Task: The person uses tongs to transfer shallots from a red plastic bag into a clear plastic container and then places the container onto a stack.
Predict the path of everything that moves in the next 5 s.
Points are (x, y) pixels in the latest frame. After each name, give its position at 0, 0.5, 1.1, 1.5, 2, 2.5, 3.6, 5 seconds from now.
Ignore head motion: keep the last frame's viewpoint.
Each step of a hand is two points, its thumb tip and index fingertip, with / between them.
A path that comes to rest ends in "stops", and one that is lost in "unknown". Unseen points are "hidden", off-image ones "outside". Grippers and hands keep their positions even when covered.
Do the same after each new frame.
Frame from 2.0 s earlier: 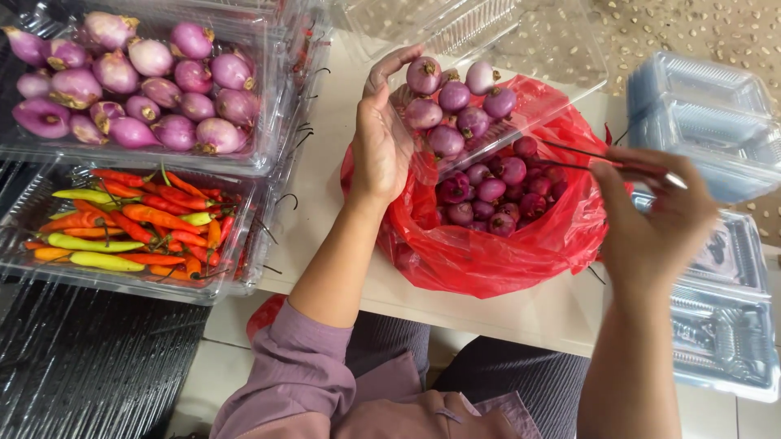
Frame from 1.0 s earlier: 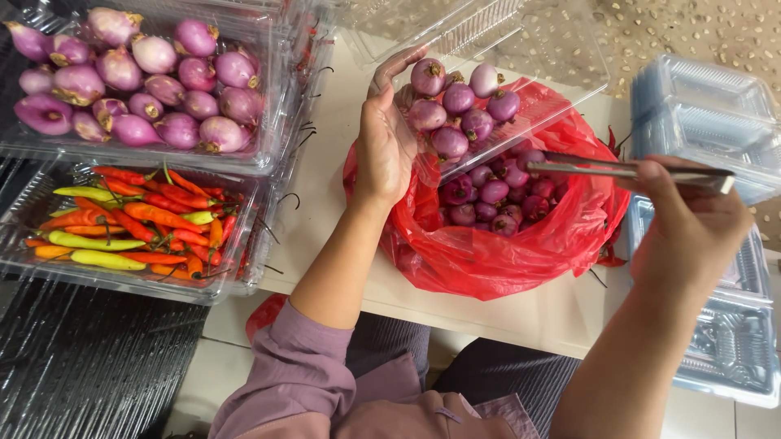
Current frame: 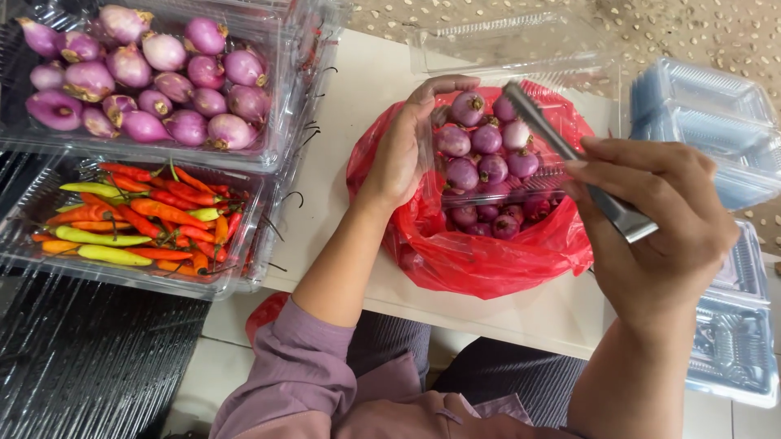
clear plastic clamshell container: (515, 149) (492, 112) (484, 101) stops
metal tongs: (571, 159) (649, 144) (554, 127) (582, 130) (579, 123) (577, 117) (557, 128) (584, 146)
purple shallot: (505, 107) (473, 65) (462, 55) stops
left hand: (433, 99)/(470, 87) (397, 86)/(431, 59) (388, 87)/(414, 56) stops
right hand: (572, 170)/(586, 169) (644, 137)/(656, 131) (534, 133)/(540, 117) (571, 131)/(583, 119) (525, 122)/(522, 117) (572, 112)/(584, 109) (537, 127)/(546, 124) (582, 146)/(588, 136)

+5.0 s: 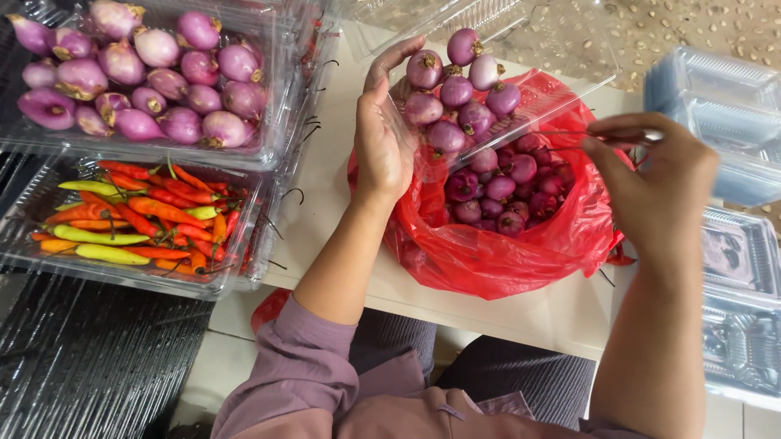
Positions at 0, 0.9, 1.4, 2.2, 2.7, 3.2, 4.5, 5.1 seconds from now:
clear plastic clamshell container: (488, 98) (485, 96) (497, 116) (489, 103) (483, 96) (482, 96) (486, 100) (477, 93)
metal tongs: (592, 139) (563, 117) (673, 151) (729, 121) (574, 113) (548, 118) (710, 123) (555, 114)
purple shallot: (464, 46) (461, 48) (481, 66) (468, 53) (458, 46) (457, 46) (464, 51) (450, 43)
purple shallot: hidden hidden (564, 146) (529, 101) (523, 89) (523, 90) (526, 99) (518, 86)
purple shallot: hidden hidden hidden hidden hidden hidden (551, 85) (544, 72)
left hand: (384, 78)/(413, 46) (384, 79)/(415, 47) (400, 84)/(435, 56) (386, 81)/(420, 50) (376, 76)/(409, 46) (377, 77)/(408, 47) (384, 80)/(413, 49) (367, 74)/(401, 42)
right hand: (590, 139)/(596, 128) (544, 128)/(552, 114) (720, 153)/(720, 142) outside/(771, 157) (557, 110)/(567, 108) (526, 109)/(532, 108) (767, 149)/(759, 154) (530, 102)/(545, 107)

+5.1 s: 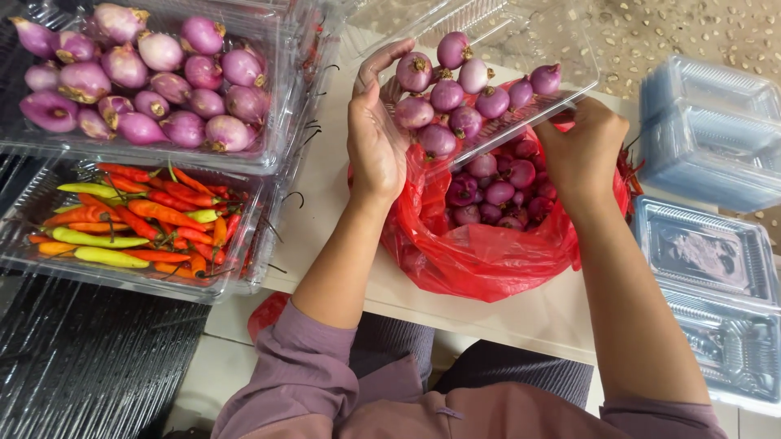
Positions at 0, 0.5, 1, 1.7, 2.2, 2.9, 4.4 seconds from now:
clear plastic clamshell container: (480, 99) (480, 99) (508, 134) (506, 135) (480, 100) stops
metal tongs: (555, 121) (610, 134) (685, 136) (673, 135) (615, 131) (562, 126) (687, 116)
purple shallot: (453, 50) (455, 50) (492, 83) (491, 83) (455, 53) stops
purple shallot: (520, 93) (520, 92) (538, 143) (539, 143) (519, 99) stops
purple shallot: (545, 79) (544, 79) (563, 140) (565, 139) (545, 84) (551, 89) (549, 90)
purple shallot: hidden (526, 143) (566, 116) (534, 117) (509, 75) stops
left hand: (370, 79)/(405, 48) (373, 80)/(406, 49) (407, 85)/(447, 67) (408, 89)/(447, 68) (374, 79)/(408, 50) stops
right hand: (530, 108)/(545, 114) (611, 128)/(624, 121) (720, 148)/(731, 134) (687, 139)/(702, 128) unknown

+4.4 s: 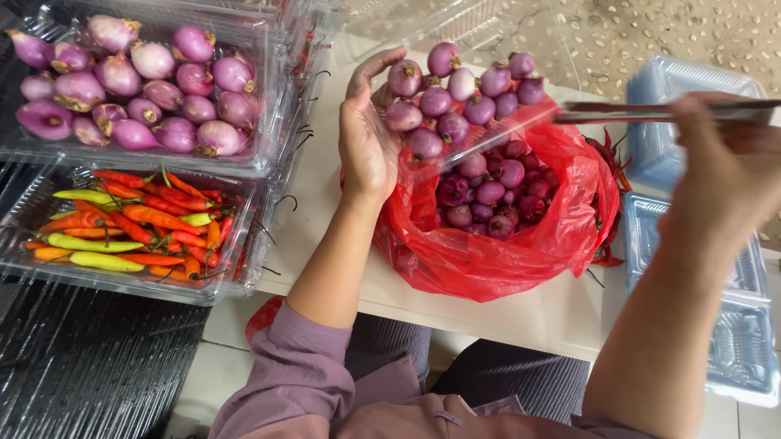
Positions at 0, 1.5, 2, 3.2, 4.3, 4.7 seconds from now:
clear plastic clamshell container: (469, 104) (486, 128) (497, 142) (494, 136) (525, 156) (506, 119)
metal tongs: (665, 113) (668, 125) (647, 110) (523, 161) (619, 156) (607, 253)
purple shallot: (443, 59) (468, 80) (482, 94) (478, 92) (512, 110) (482, 75)
purple shallot: (505, 105) (518, 136) (524, 155) (522, 150) (565, 175) (544, 124)
purple shallot: (530, 90) hidden (548, 151) (550, 145) (563, 120) (569, 109)
purple shallot: (495, 80) (512, 110) (523, 130) (520, 127) (557, 146) (538, 98)
purple shallot: (521, 65) (536, 99) (548, 124) (548, 117) (556, 90) (559, 79)
purple shallot: hidden (550, 112) (531, 91) (518, 91) (545, 111) (515, 65)
left hand: (365, 83)/(397, 58) (387, 88)/(424, 68) (402, 90)/(445, 77) (400, 93)/(436, 75) (431, 110)/(466, 92) (402, 103)/(430, 71)
right hand: (681, 100)/(691, 100) (697, 128)/(707, 118) (639, 112)/(676, 88) (518, 196)/(510, 195) (654, 217)/(628, 212) (590, 246)/(617, 246)

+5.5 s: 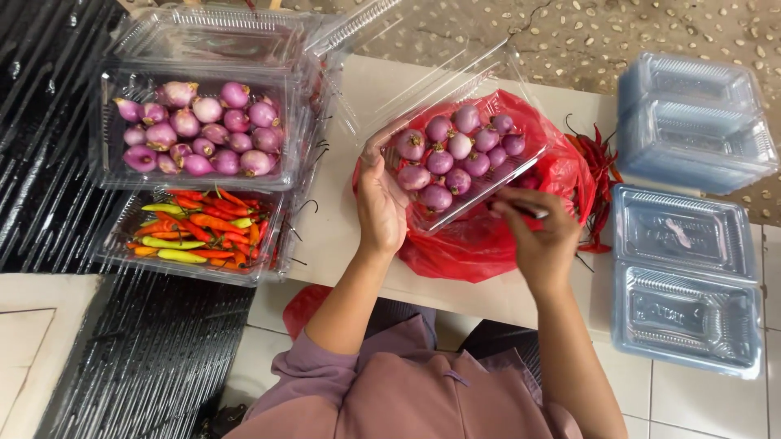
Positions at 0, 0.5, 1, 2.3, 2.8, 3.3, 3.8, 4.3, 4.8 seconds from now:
clear plastic clamshell container: (461, 159) (461, 157) (465, 154) (481, 185) (457, 160) (459, 155) (463, 157) (452, 164) (474, 193)
metal tongs: (515, 205) (540, 211) (510, 195) (614, 179) (578, 201) (498, 195) (547, 203) (607, 212) (625, 168)
purple shallot: (438, 128) (438, 128) (440, 123) (463, 151) (435, 127) (435, 124) (440, 124) (430, 133) (456, 160)
purple shallot: (497, 157) (496, 155) (499, 149) (512, 194) (488, 163) (492, 161) (496, 161) (483, 168) (508, 207)
purple shallot: (514, 145) (512, 143) (516, 138) (531, 185) (506, 153) (512, 150) (516, 151) (501, 159) (529, 200)
purple shallot: (487, 139) (486, 138) (489, 132) (504, 172) (479, 143) (483, 141) (487, 141) (475, 149) (501, 183)
purple shallot: (502, 123) (501, 122) (503, 117) (525, 163) (498, 130) (502, 127) (506, 128) (492, 137) (521, 178)
purple shallot: (466, 118) (467, 118) (468, 112) (490, 149) (463, 120) (465, 117) (469, 117) (457, 128) (482, 160)
purple shallot: hidden hidden hidden (518, 145) (489, 113) (493, 108) (497, 109) (482, 122) (514, 161)
purple shallot: hidden hidden hidden hidden hidden hidden hidden (519, 201) (503, 142)
left hand: (375, 148)/(387, 117) (375, 150)/(384, 118) (382, 150)/(386, 116) (401, 161)/(427, 141) (370, 145)/(390, 117) (369, 142)/(388, 114) (371, 143)/(391, 115) (374, 152)/(394, 127) (390, 168)/(416, 147)
right hand: (497, 204)/(509, 196) (527, 209)/(542, 207) (489, 194)/(508, 184) (640, 188)/(650, 190) (571, 189)/(588, 197) (480, 196)/(493, 187) (479, 187)/(493, 182) (617, 211)/(628, 208) (640, 179)/(665, 173)

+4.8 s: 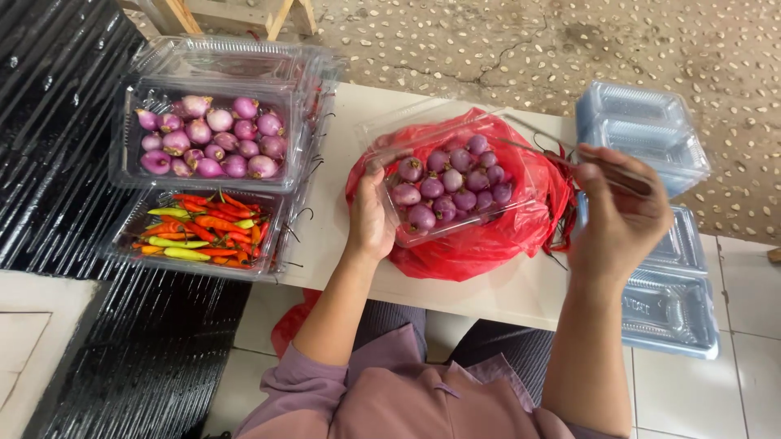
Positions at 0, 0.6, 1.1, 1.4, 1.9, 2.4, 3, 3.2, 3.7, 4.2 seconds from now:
clear plastic clamshell container: (455, 189) (463, 198) (460, 209) (447, 204) (312, 155) (201, 223) (190, 242) (189, 235) stops
metal tongs: (574, 156) (552, 279) (507, 291) stops
purple shallot: (438, 161) (444, 167) (438, 177) (425, 171) (282, 124) (186, 194) (180, 216) (177, 208) stops
purple shallot: (484, 200) (495, 210) (494, 223) (485, 228) (354, 183) (242, 247) (219, 267) (217, 260) (214, 257) (210, 261)
purple shallot: (502, 193) (515, 203) (517, 218) (510, 222) (379, 179) (265, 245) (242, 266) (239, 260) (237, 259) (233, 263)
purple shallot: (477, 179) (487, 188) (486, 200) (477, 202) (342, 157) (236, 224) (220, 247) (217, 239) stops
purple shallot: (494, 174) (508, 181) (509, 194) (502, 196) (369, 153) (263, 224) (246, 247) (243, 240) stops
purple shallot: (460, 160) (470, 165) (467, 176) (457, 172) (321, 128) (223, 201) (213, 223) (211, 217) stops
purple shallot: (487, 160) (499, 165) (498, 177) (491, 177) (357, 133) (259, 206) (246, 228) stops
purple shallot: (477, 144) (488, 148) (486, 158) (478, 155) (342, 110) (245, 187) (237, 211) stops
left hand: (382, 169)/(404, 151) (382, 177)/(404, 158) (366, 177)/(391, 159) (342, 176)/(381, 158) (172, 118)/(235, 105) (85, 172)/(123, 185) (107, 194)/(122, 206) (104, 186)/(116, 198) (107, 183)/(115, 183) (99, 188)/(77, 174)
right hand: (586, 164)/(604, 158) (549, 286)/(543, 283) (563, 276)/(548, 261) (577, 206)/(529, 181) (426, 158)/(400, 132) (298, 236)/(292, 211) (261, 269)/(263, 231) (261, 264)/(260, 228) (255, 254)/(259, 220) (258, 254)/(271, 216)

